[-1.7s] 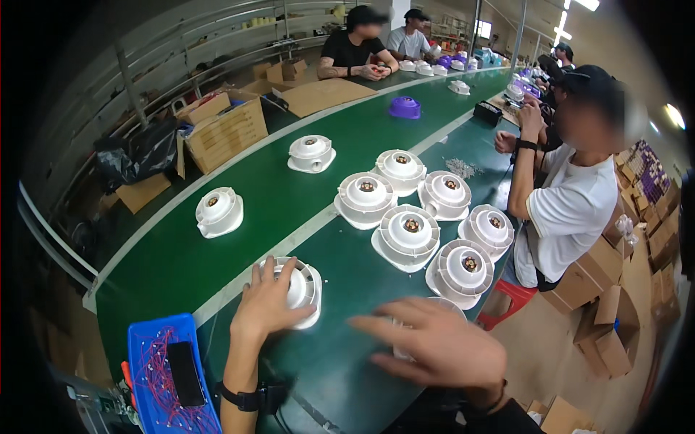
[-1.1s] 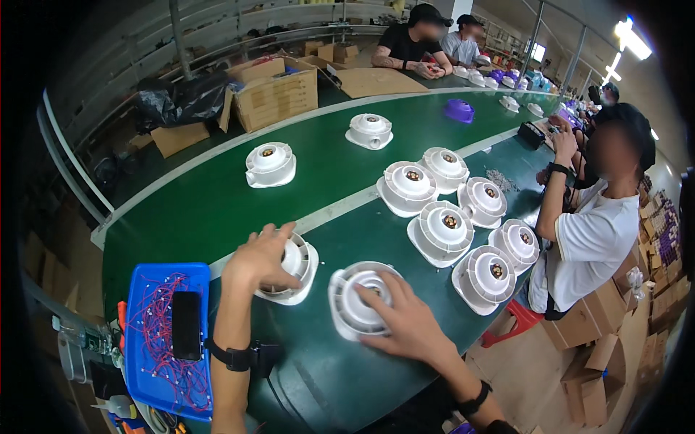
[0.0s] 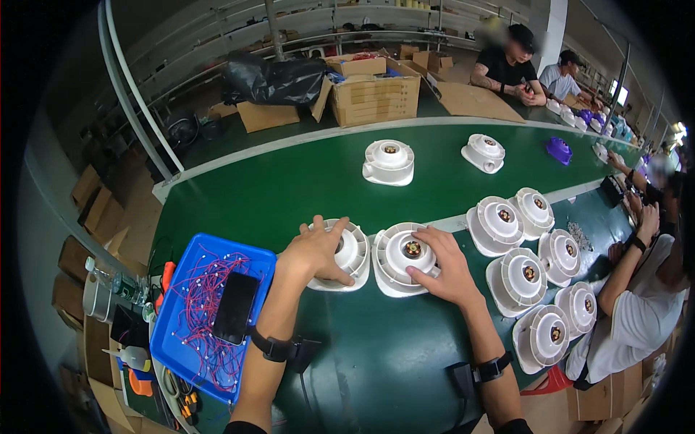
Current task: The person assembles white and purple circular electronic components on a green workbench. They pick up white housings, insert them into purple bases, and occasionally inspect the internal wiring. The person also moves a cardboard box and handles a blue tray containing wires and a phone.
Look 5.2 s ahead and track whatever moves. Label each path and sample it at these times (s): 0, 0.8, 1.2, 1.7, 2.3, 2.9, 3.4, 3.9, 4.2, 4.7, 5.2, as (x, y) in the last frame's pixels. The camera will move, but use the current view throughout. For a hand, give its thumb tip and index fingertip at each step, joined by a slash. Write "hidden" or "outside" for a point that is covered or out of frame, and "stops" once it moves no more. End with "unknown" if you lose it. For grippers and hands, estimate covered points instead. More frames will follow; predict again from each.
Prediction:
white round housing: (338, 255) (334, 247) (313, 252) (332, 265) (360, 255) (359, 255) (354, 250) (361, 252) (362, 254) (366, 249) (356, 245)
left hand: (346, 287)/(343, 220) (328, 275)/(330, 229) (341, 279)/(340, 230) (347, 275)/(347, 225) (324, 281)/(322, 235) (325, 282)/(320, 235) (332, 282)/(326, 236) (329, 281)/(324, 235) (327, 281)/(323, 235) (342, 287)/(336, 222) (355, 291)/(353, 227)
right hand: (410, 270)/(417, 236) (412, 272)/(413, 236) (420, 278)/(422, 237) (418, 280)/(426, 237) (396, 286)/(403, 236) (397, 280)/(396, 238) (410, 272)/(403, 234) (407, 272)/(401, 236) (404, 272)/(400, 236) (405, 271)/(403, 235) (386, 283)/(384, 229)

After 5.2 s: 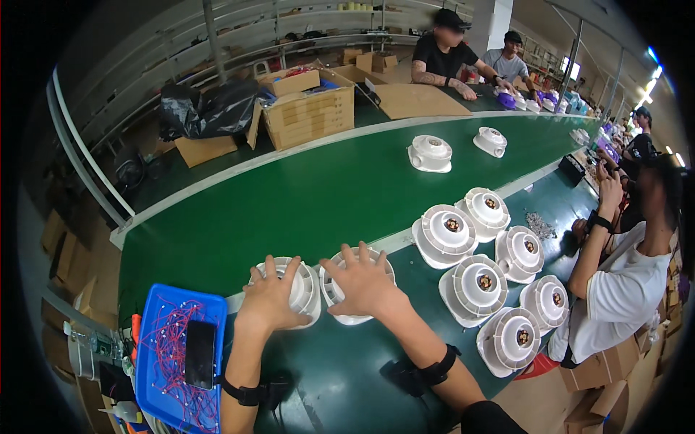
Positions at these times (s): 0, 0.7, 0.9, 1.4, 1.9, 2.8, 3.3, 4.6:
white round housing: (287, 292) (249, 201) stops
white round housing: (356, 284) (356, 289) (356, 290) (337, 300) (319, 317) (192, 239) stops
white round housing: (445, 234) (445, 234) (445, 234) (445, 234) (445, 234) (445, 234) (445, 234) (309, 319)
white round housing: (475, 289) (475, 289) (475, 289) (475, 289) (475, 289) (475, 289) (475, 289) (439, 292)
left hand: (307, 323)/(295, 259) (305, 282)/(301, 244) (332, 306)/(330, 263) (359, 327)/(350, 264) (367, 329)/(366, 277) (305, 292)/(299, 280) (334, 323)/(338, 304) (331, 345)/(329, 286)
right hand: (336, 312)/(326, 257) (343, 313)/(331, 261) (348, 297)/(346, 245) (343, 293)/(352, 247) (359, 299)/(359, 266) (365, 290)/(363, 264) (392, 235)/(403, 226) (430, 249)/(429, 233)

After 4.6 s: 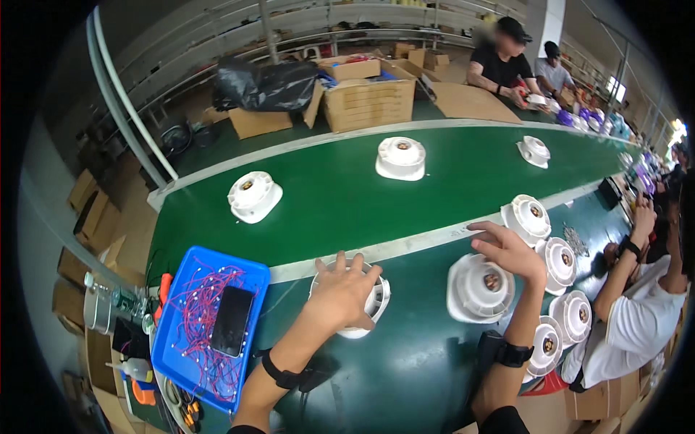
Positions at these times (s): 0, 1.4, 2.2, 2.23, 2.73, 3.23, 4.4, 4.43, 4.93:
white round housing: (351, 298) (316, 299) (316, 299) (316, 299) (316, 299) (316, 299) (316, 299) (316, 299) (313, 268)
white round housing: (481, 288) (394, 265) stops
white round housing: (557, 265) (557, 265) (557, 265) (557, 265) (521, 310) (430, 375) (421, 368) stops
white round housing: (542, 347) (542, 347) (387, 396) (387, 396) (373, 349) (329, 372) (315, 369) stops
white round housing: (572, 317) (572, 317) (572, 317) (572, 317) (572, 317) (572, 317) (489, 337) stops
left hand: (369, 327)/(376, 268) (377, 300)/(388, 247) outside/(443, 392) outside/(441, 394) (387, 380)/(407, 337) (336, 410)/(345, 364) (407, 376)/(416, 318) (401, 365)/(404, 305) (325, 293)/(346, 261)
right hand: (478, 244)/(477, 230) (498, 307)/(507, 287) (520, 298)/(542, 269) (527, 284)/(550, 256) (503, 336)/(514, 309) (436, 407)/(437, 387) (476, 352)/(497, 335) stops

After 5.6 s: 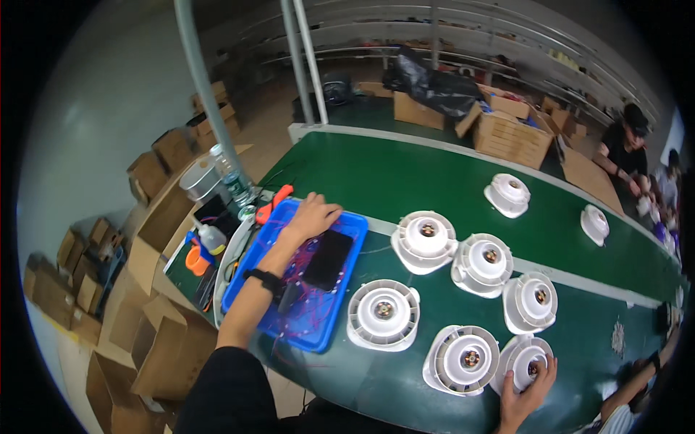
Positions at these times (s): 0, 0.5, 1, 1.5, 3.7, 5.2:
white round housing: (425, 240) (424, 241) (508, 317) stops
white round housing: (383, 315) (383, 315) (399, 320) (405, 245) stops
white round housing: (525, 367) (524, 364) (524, 365) (526, 364) (476, 332) (476, 332)
white round housing: hidden hidden hidden hidden (522, 394) (530, 375)
blue tray with wires and phone: (296, 271) (328, 276) stops
left hand: (337, 214)/(338, 211) (425, 263)/(441, 249) (390, 348)/(427, 319) (429, 356)/(469, 325) (527, 396)/(549, 381) (530, 386)/(551, 367)
right hand: (514, 375)/(537, 362) (507, 373)/(529, 367) (507, 373)/(527, 367) (509, 373)/(530, 366) (498, 425)/(505, 419) unknown

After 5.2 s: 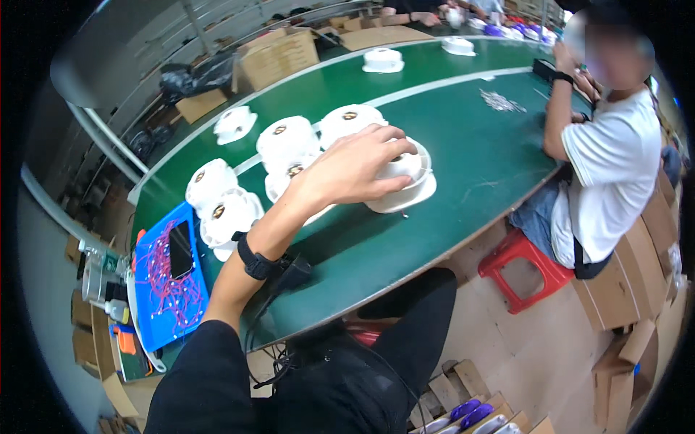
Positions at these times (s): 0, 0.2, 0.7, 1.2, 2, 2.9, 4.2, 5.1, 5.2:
white round housing: (212, 182) (212, 182) (212, 182) (212, 182) (212, 182) (182, 168) (235, 128) stops
white round housing: hidden (560, 401) (319, 278) (285, 285) (251, 291) (219, 228) stops
white round housing: hidden hidden hidden hidden (399, 287) (356, 250) (302, 236) (306, 258) (307, 259)
left hand: (401, 181)/(407, 150) (388, 159)/(390, 134) (314, 274)/(361, 223) (254, 265)/(295, 222) (243, 335)/(264, 257) (191, 186)/(192, 171) (231, 289)/(255, 236) unknown
right hand: outside outside/(547, 428) (350, 328)/(349, 302) unknown

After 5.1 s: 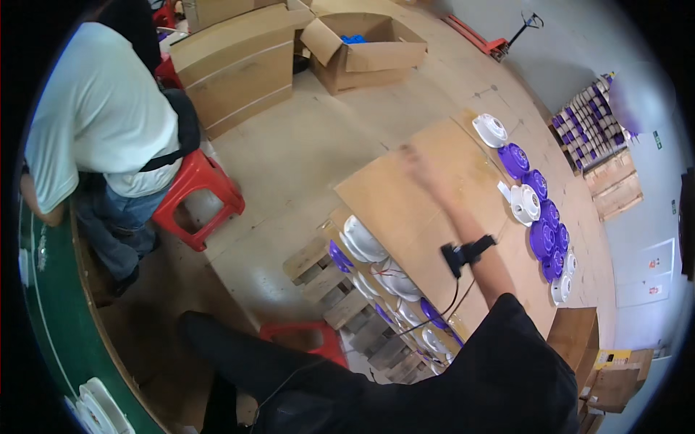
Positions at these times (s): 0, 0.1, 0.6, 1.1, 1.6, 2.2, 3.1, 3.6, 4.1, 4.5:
white round housing: (525, 204) (525, 204) hidden hidden (60, 361) hidden hidden hidden hidden hidden
purple round base: (542, 239) (542, 239) (542, 239) (542, 239) (542, 239) (542, 239) (491, 199) hidden (96, 353) (96, 353)
purple round base: (553, 264) (553, 264) (553, 264) (553, 264) (553, 264) (553, 264) (553, 264) (553, 264) (553, 264) (545, 245)
right hand: (406, 170)/(403, 155) (451, 160)/(453, 148) unknown

